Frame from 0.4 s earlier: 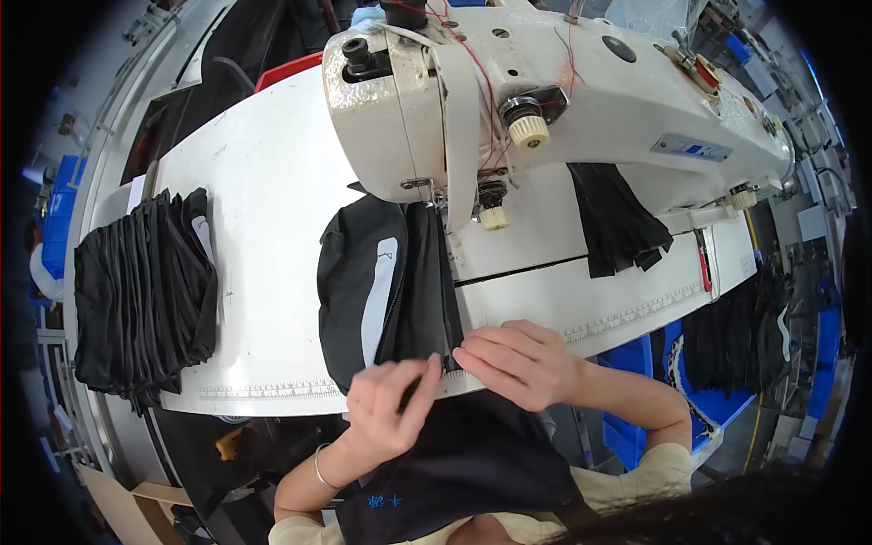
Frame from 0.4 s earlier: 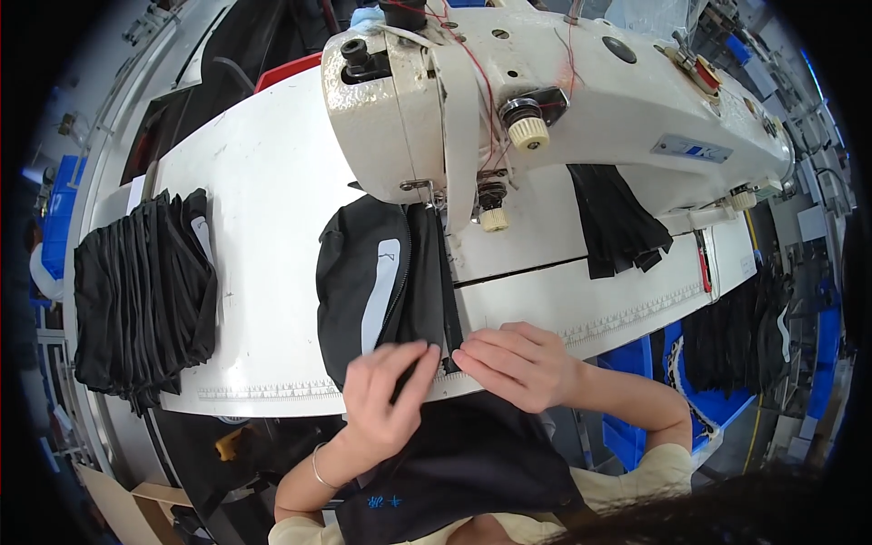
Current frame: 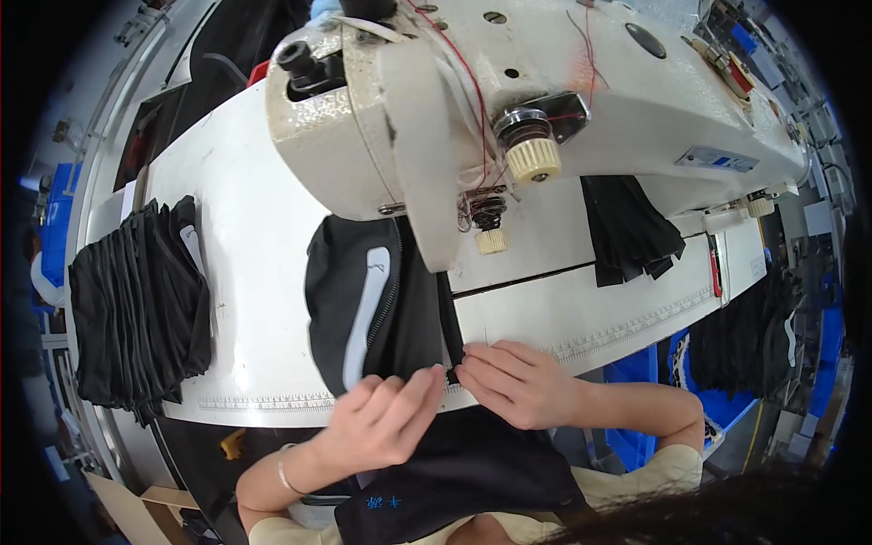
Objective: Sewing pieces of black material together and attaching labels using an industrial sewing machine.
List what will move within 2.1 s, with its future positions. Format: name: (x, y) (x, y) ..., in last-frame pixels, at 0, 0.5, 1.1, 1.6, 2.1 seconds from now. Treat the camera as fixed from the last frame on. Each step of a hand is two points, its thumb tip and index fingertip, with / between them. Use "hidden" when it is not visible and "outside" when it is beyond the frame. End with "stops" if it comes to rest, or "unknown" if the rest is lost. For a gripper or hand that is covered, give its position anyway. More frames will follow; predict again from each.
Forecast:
black fabric piece with white logo patch: (381, 300) (386, 315) (355, 301) hidden hidden
left hand: (407, 397)/(426, 371) (437, 394)/(448, 365) (416, 378)/(438, 342) (401, 312)/(410, 284) (414, 322)/(423, 301)
right hand: (489, 389)/(475, 372) (491, 393)/(479, 375) (492, 382)/(469, 354) (453, 321)/(432, 303) (480, 306)/(467, 291)

